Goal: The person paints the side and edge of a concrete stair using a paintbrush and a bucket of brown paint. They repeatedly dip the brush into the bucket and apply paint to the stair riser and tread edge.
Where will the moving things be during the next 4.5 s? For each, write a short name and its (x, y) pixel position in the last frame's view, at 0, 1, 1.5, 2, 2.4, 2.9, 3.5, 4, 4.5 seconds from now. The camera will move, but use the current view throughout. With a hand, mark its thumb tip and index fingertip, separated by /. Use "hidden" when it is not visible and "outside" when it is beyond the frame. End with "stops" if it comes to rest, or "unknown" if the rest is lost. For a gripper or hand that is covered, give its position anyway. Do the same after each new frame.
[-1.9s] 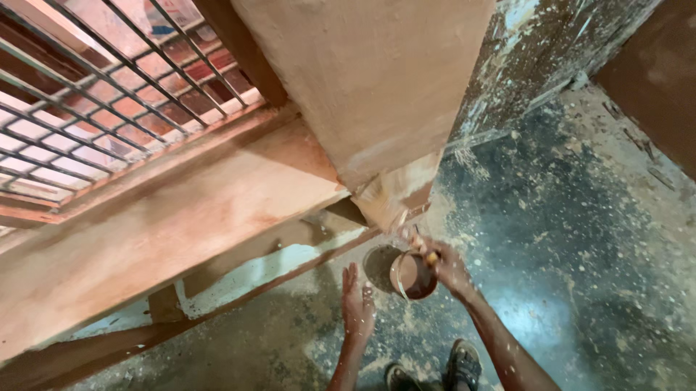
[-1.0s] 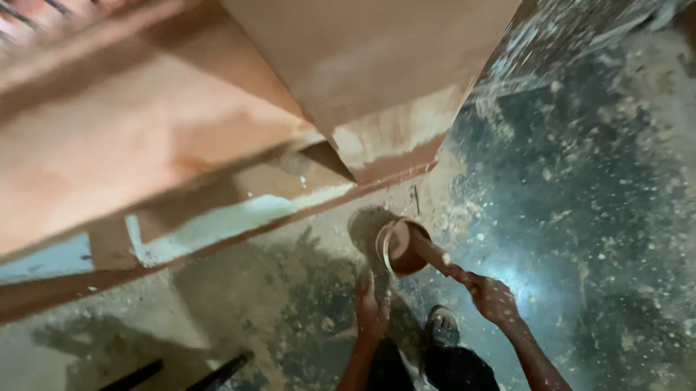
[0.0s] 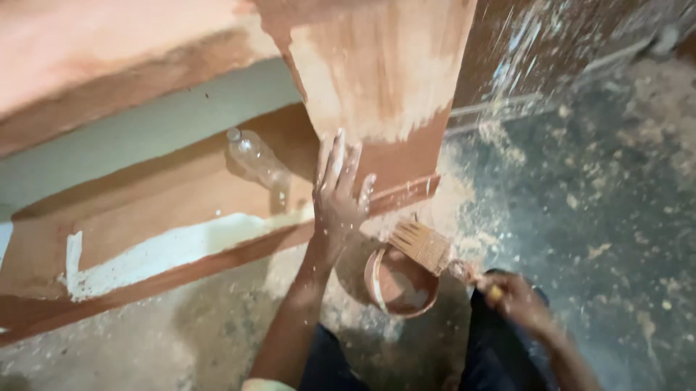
wide paintbrush with yellow-banded handle: (444, 258) (452, 195) (500, 87) (503, 100) (459, 177) (495, 66) (484, 84) (445, 179) (439, 140)
left hand: (369, 178)/(356, 143) (345, 141)/(352, 92) (344, 138)/(355, 93) (353, 145)/(356, 94) (350, 141)/(358, 94) (344, 133)/(360, 93) (352, 134)/(363, 92) (345, 128)/(364, 90) (350, 134)/(361, 91)
right hand: (473, 283)/(465, 285) (462, 217)/(465, 208) (521, 151)/(522, 135) (525, 169)/(524, 148) (470, 199)/(475, 210) (519, 144)/(514, 125) (512, 158)/(513, 132) (471, 208)/(466, 211) (465, 182)/(463, 178)

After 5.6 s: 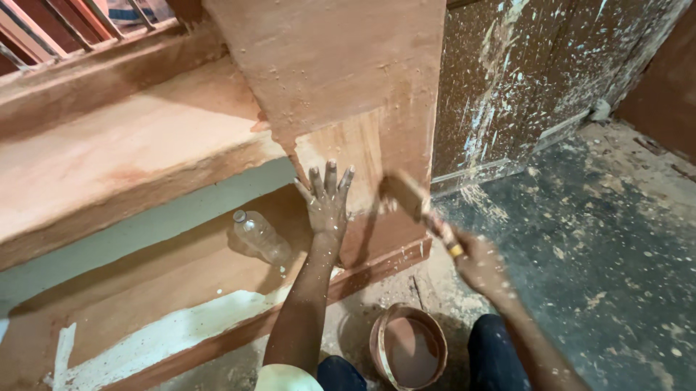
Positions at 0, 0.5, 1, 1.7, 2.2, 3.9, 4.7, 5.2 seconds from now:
wide paintbrush with yellow-banded handle: (422, 212) (415, 261) (418, 160) (435, 162) (425, 255) (425, 349) (433, 350) (437, 350)
left hand: (347, 208)/(351, 169) (349, 212)/(351, 170) (350, 210)/(352, 169) (348, 208)/(352, 169) (348, 208)/(352, 169) (339, 195)/(346, 169) (328, 195)/(353, 164) (329, 195)/(353, 164)
right hand: (457, 252)/(447, 235) (432, 272)/(433, 271) (449, 214)/(446, 201) (460, 221)/(456, 195) (450, 268)/(446, 267) (460, 380)/(448, 364) (470, 389)/(472, 380) outside/(473, 385)

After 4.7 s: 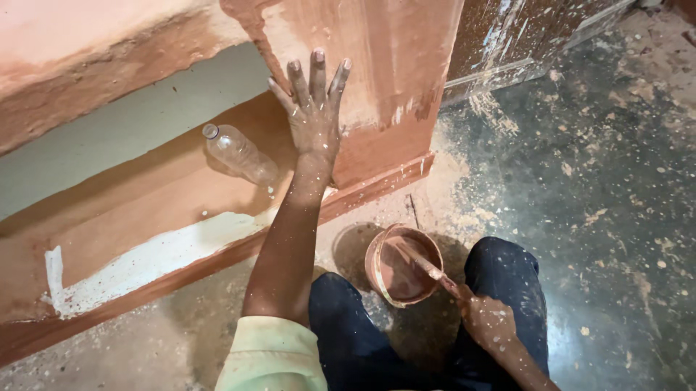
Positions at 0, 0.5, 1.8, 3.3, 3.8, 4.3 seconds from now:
wide paintbrush with yellow-banded handle: (427, 267) (431, 267) (412, 165) (462, 105) (456, 120) (487, 64)
left hand: (317, 104)/(347, 62) (317, 104)/(346, 62) (337, 121)/(344, 68) (333, 126)/(336, 73) (333, 122)/(338, 71) (340, 126)/(340, 70)
right hand: (461, 301)/(464, 293) (461, 304)/(464, 297) (445, 200)/(445, 180) (486, 159)/(491, 143) (478, 166)/(479, 141) (508, 125)/(508, 107)

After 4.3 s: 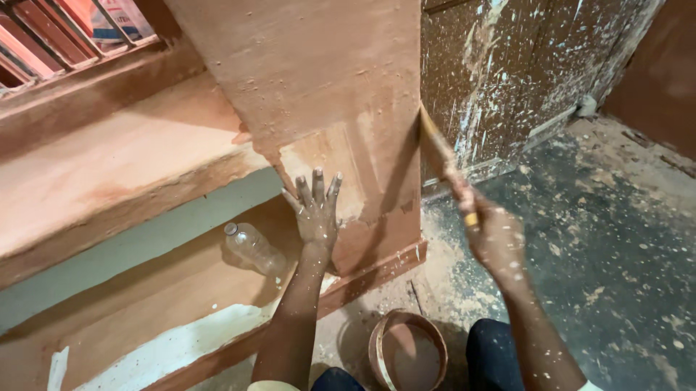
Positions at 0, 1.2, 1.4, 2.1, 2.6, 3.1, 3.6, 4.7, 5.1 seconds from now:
wide paintbrush with yellow-banded handle: (449, 168) (490, 162) (417, 172) (400, 196) (398, 257) (397, 135) (396, 283) (372, 186) (377, 265)
left hand: (340, 220)/(338, 177) (340, 213)/(339, 174) (347, 216)/(338, 173) (303, 189)/(295, 179) (302, 191)/(296, 187) (300, 188)/(297, 190) (293, 183)/(297, 184) stops
right hand: (474, 213)/(473, 199) (498, 209)/(498, 192) (452, 229)/(447, 202) (431, 235)/(424, 220) (414, 271)/(417, 272) (428, 198)/(421, 174) (405, 285)/(410, 287) (400, 232)/(394, 217) (392, 280)/(398, 283)

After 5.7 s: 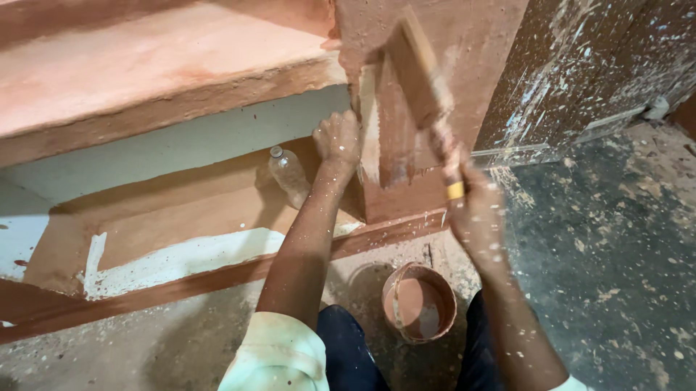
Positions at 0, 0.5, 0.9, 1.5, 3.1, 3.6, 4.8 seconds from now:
wide paintbrush with yellow-banded handle: (436, 117) (407, 187) (414, 137) (436, 115) (438, 297) (444, 313) (430, 164)
left hand: (349, 126)/(350, 125) (347, 123)/(349, 124) (344, 125)/(348, 127) (347, 125)/(348, 126) (350, 117)/(346, 128) (345, 123)/(348, 125) (334, 114)/(320, 48)
right hand: (448, 182)/(447, 173) (424, 211)/(422, 208) (429, 179)/(429, 177) (450, 175)/(448, 163) (467, 316)/(466, 315) (475, 341)/(471, 333) (443, 212)/(445, 190)

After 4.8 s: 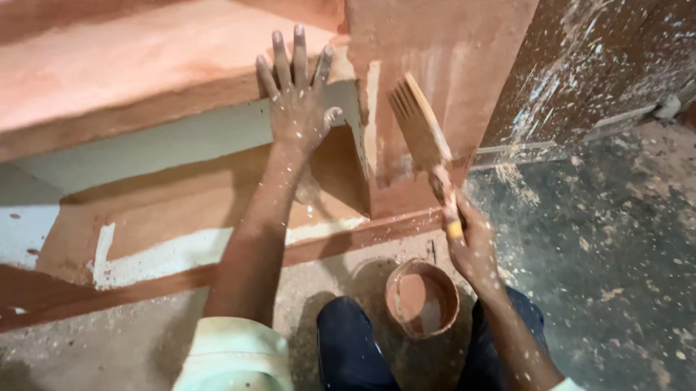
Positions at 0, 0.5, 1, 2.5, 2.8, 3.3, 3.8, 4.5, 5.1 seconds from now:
wide paintbrush with yellow-banded handle: (436, 161) (408, 227) (416, 152) (430, 115) (421, 228) (456, 308) (432, 318) (429, 317) (428, 324)
left hand: (341, 110)/(328, 43) (331, 108)/(331, 45) (311, 106)/(329, 42) (311, 113)/(326, 45) (311, 112)/(325, 46) (312, 113)/(320, 47) (398, 282)/(373, 249) (399, 293)/(390, 258) (398, 279)/(371, 251)
right hand: (449, 209)/(451, 187) (424, 258)/(424, 239) (435, 199)/(435, 189) (449, 175)/(441, 164) (431, 245)/(431, 239) (487, 332)/(485, 325) (450, 345)/(462, 334) (453, 335)/(457, 339) (455, 342)/(459, 340)

